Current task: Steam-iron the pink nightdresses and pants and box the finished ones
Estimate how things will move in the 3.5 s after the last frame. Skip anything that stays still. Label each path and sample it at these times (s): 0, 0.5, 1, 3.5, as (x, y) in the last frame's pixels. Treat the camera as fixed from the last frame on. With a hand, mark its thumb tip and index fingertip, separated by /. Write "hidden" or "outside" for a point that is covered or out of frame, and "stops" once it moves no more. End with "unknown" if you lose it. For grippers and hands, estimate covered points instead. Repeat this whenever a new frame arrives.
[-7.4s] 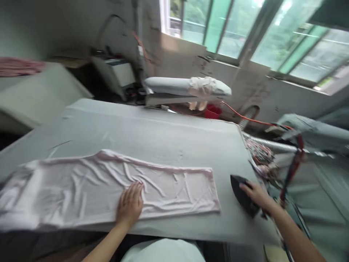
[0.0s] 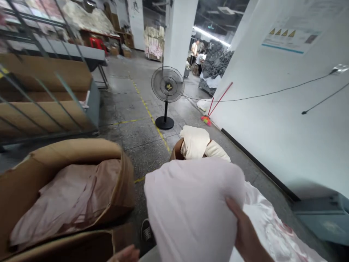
pale pink pants: (194, 207) (222, 151) (208, 156) hidden
right hand: (225, 198)/(218, 196) (235, 142)/(234, 144) (215, 154)/(215, 155) unknown

